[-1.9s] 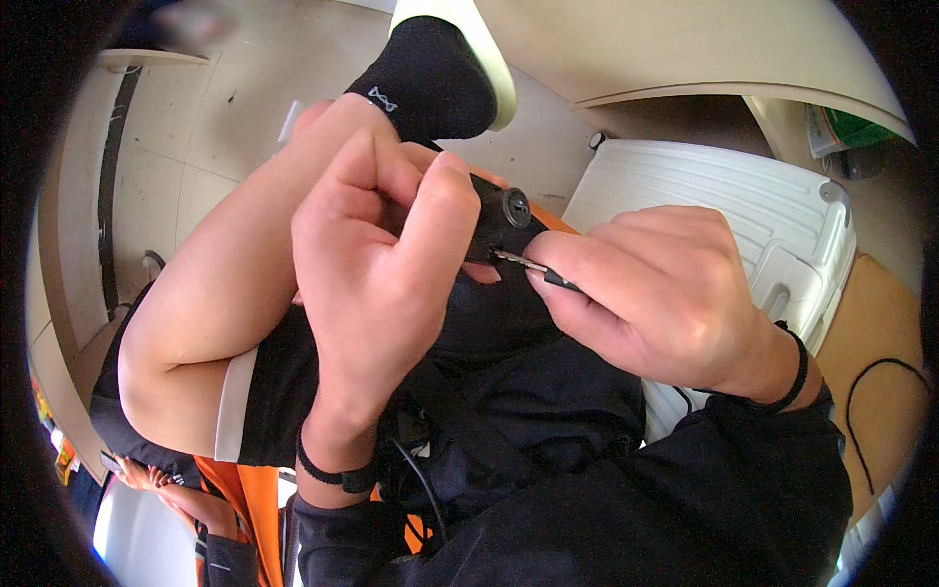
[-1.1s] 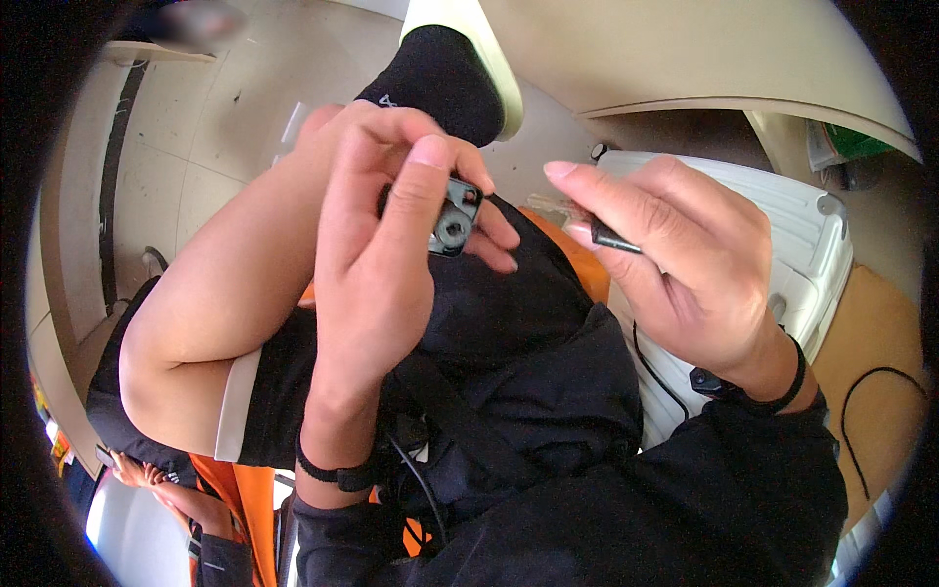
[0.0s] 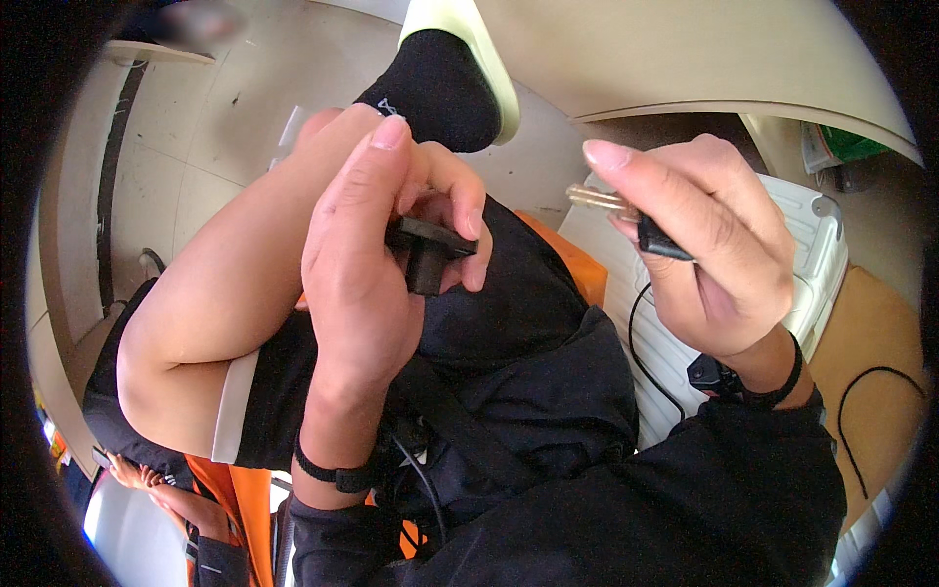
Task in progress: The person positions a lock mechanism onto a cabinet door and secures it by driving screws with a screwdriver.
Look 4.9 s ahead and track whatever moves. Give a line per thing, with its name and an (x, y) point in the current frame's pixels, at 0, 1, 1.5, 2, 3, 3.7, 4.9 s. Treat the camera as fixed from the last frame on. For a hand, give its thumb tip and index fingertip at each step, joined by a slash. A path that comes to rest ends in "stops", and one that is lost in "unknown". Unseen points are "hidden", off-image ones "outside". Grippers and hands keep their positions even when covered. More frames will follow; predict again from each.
black cabinet lock: (428, 249) (453, 187) (455, 200) (462, 201) (492, 148) (319, 205) (149, 203)
black-headed keys: (646, 229) (630, 194) (629, 233) (668, 177) hidden hidden (303, 65)
left hand: (372, 127)/(443, 199) (373, 141)/(489, 93) (370, 136)/(509, 103) (389, 139)/(512, 103) (496, 150)/(520, 90) (393, 312)/(301, 198) (178, 237)/(127, 165)
right hand: (635, 203)/(600, 154) (616, 205)/(588, 131) (631, 196)/(587, 123) (645, 182)/(621, 113) (637, 154)/(625, 173) (589, 72)/(470, 79) (268, 104)/(268, 68)

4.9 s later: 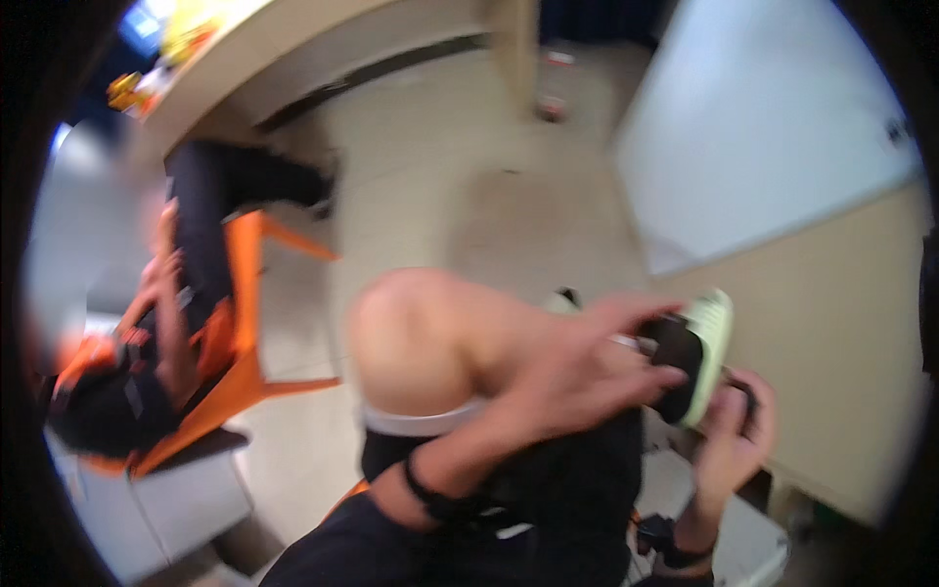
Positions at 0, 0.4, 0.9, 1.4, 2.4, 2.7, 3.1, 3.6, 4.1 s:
black cabinet lock: (663, 342) (669, 349) (666, 358) (677, 356) (677, 356) (667, 361) (671, 355) (673, 359) (666, 368)
black-headed keys: (742, 402) (724, 387) (710, 378) (706, 390) (689, 388) (674, 392) (679, 379) (688, 384) (687, 396)
left hand: (663, 379)/(671, 305) (668, 387)/(684, 318) (657, 374)/(688, 330) (680, 387)/(699, 324) (683, 385)/(688, 333) (679, 385)/(677, 339) (676, 377)/(676, 339) (679, 385)/(678, 341) (678, 402)/(668, 351)
right hand: (722, 389)/(727, 372) (706, 380)/(725, 357) (700, 377)/(715, 353) (699, 386)/(705, 356) (670, 371)/(667, 353) (643, 385)/(655, 358) (655, 368)/(674, 335) (662, 377)/(676, 344) (665, 380)/(676, 346)

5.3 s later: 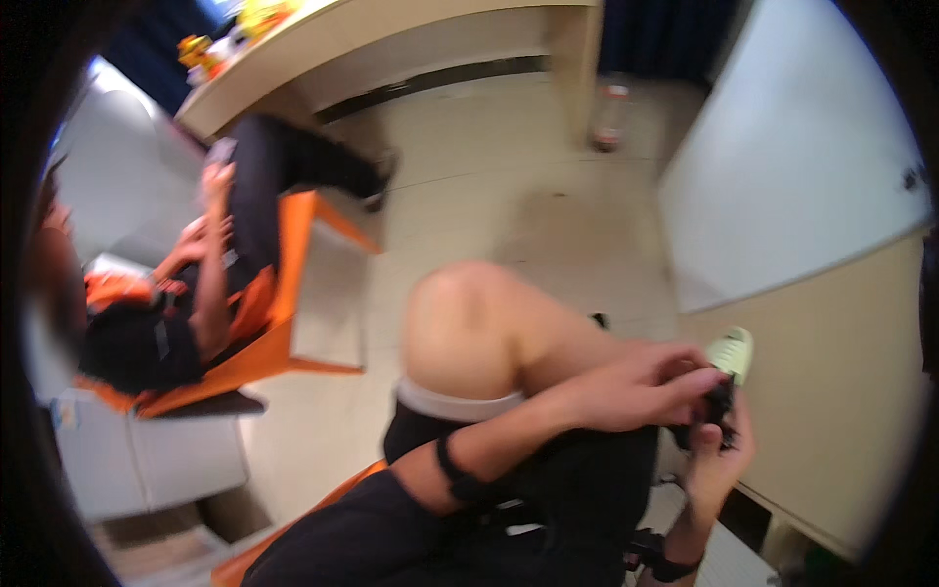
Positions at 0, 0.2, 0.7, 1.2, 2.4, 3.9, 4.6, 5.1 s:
black cabinet lock: (716, 396) (733, 387) (701, 392) (689, 333) (710, 368) (710, 370) (688, 364) (692, 386)
black-headed keys: (725, 434) (727, 430) (705, 435) (706, 419) (710, 407) (711, 416) (708, 402) (683, 432)
left hand: (710, 386)/(717, 384) (695, 396)/(707, 370) (692, 420)/(714, 372) (695, 360)/(695, 314) (689, 394)/(721, 350) (702, 391)/(731, 349) (699, 368)/(706, 340) (701, 397)/(711, 374)
right hand: (709, 426)/(723, 378) (756, 406)/(706, 384) (739, 396)/(669, 388) (724, 401)/(709, 385) (696, 396)/(710, 379) (742, 390)/(718, 383) (691, 395)/(719, 372) (715, 401)/(701, 406)

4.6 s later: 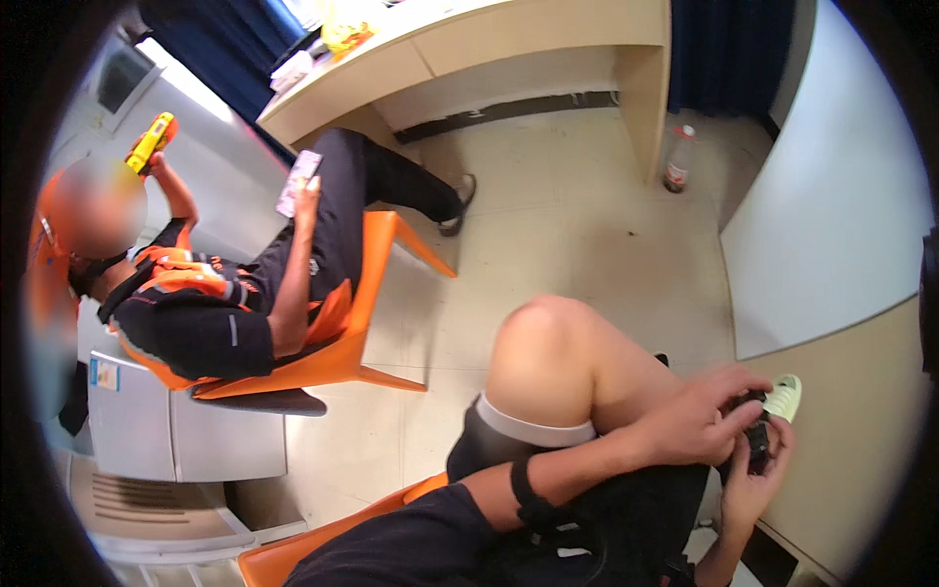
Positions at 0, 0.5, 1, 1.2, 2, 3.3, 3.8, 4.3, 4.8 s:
black cabinet lock: (745, 406) (747, 428) (754, 431) (755, 432) (759, 437) (754, 424) (760, 418) (772, 430) (769, 433)
black-headed keys: (757, 445) (731, 473) (748, 472) (752, 478) (758, 474) (736, 464) (759, 461) (755, 469) (758, 473)
left hand: (755, 411)/(763, 385) (754, 438)/(764, 417) (750, 451)/(778, 416) (747, 466)/(783, 439) (751, 466)/(772, 418) (745, 439)/(771, 400) (755, 441)/(773, 399) (756, 457)/(784, 414) (752, 461)/(774, 421)
right hand: (743, 438)/(771, 417) (764, 444)/(750, 449) (779, 434)/(753, 436) (775, 445)/(756, 438) (754, 464)/(759, 466) (760, 443)/(741, 430) (753, 448)/(757, 450) (779, 442)/(749, 459) (779, 451)/(750, 473)

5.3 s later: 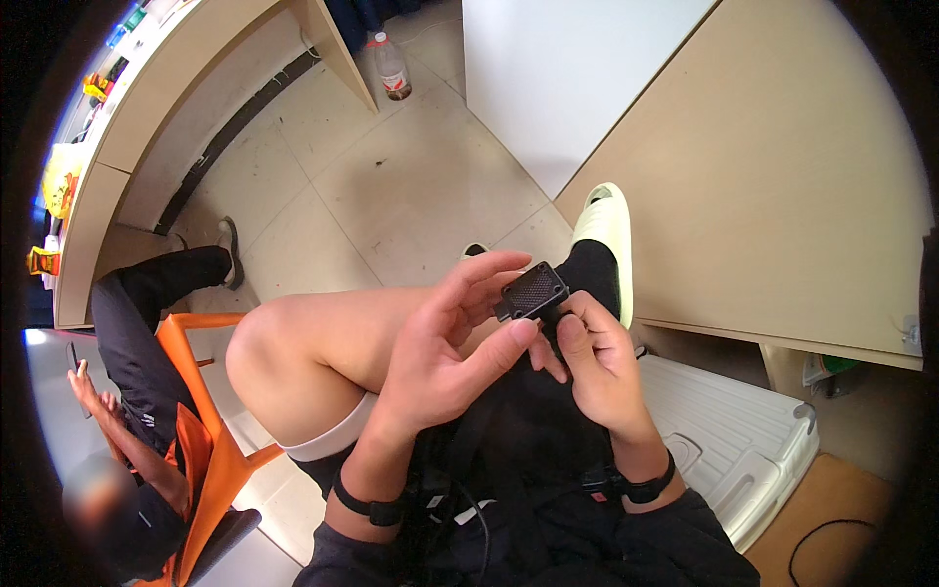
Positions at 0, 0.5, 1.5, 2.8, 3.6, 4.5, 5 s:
black cabinet lock: (534, 292) (495, 275) (500, 289) (485, 312) (398, 288) (377, 310) (402, 327)
black-headed keys: (559, 338) (585, 319) (542, 327) (540, 316) (810, 298) hidden hidden
left hand: (530, 332)/(525, 263) (490, 311)/(475, 240) (476, 293)/(469, 264) (489, 314)/(496, 296) (372, 270)/(384, 259) (356, 279)/(373, 281) (392, 295)/(407, 306)
right hand: (570, 317)/(541, 330) (595, 303)/(563, 310) (542, 323)/(527, 303) (528, 337)/(529, 318) (840, 300)/(804, 294) unknown

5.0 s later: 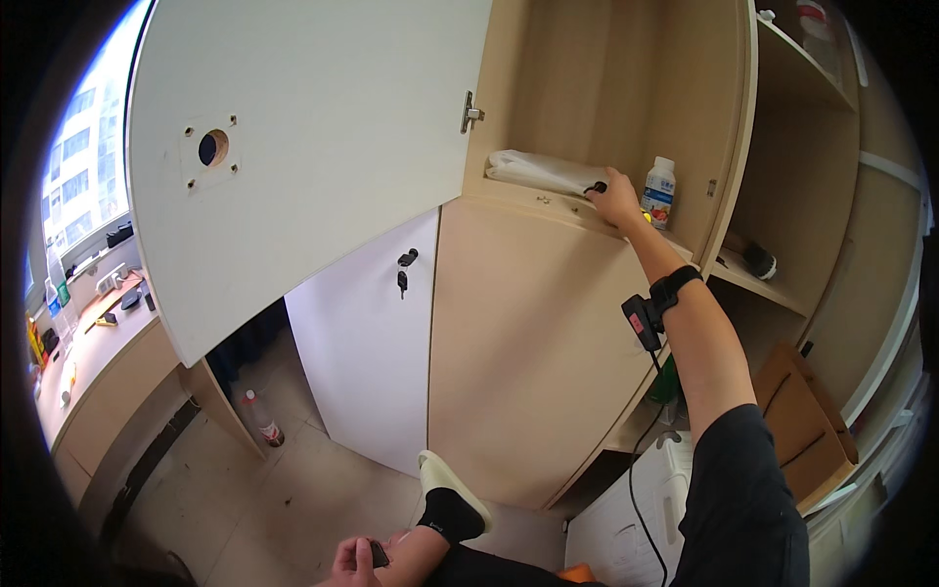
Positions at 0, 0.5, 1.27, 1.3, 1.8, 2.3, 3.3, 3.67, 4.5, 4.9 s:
black cabinet lock: (377, 555) (390, 548) (385, 550) (385, 551) (372, 548) (359, 537) (385, 520) (388, 521) stops
black and yellow screwdriver: (646, 217) (609, 203) (567, 185) (566, 187) (498, 267) (451, 512) (446, 497) (449, 497) (430, 497) (429, 504)
left hand: (365, 541)/(374, 545) (378, 537)/(388, 540) (373, 542)/(377, 542) (373, 542)/(377, 542) (358, 538)/(366, 541) (363, 538)/(348, 529) (393, 529)/(379, 527) (398, 531)/(383, 528) stops
right hand: (589, 186)/(601, 172) (614, 211)/(626, 199) (572, 204)/(592, 203) (573, 207)/(593, 205) (581, 189)/(600, 188) (398, 531)/(415, 526) (407, 510)/(426, 513) (405, 509)/(424, 511) (402, 513)/(401, 512) (405, 518)/(405, 516)

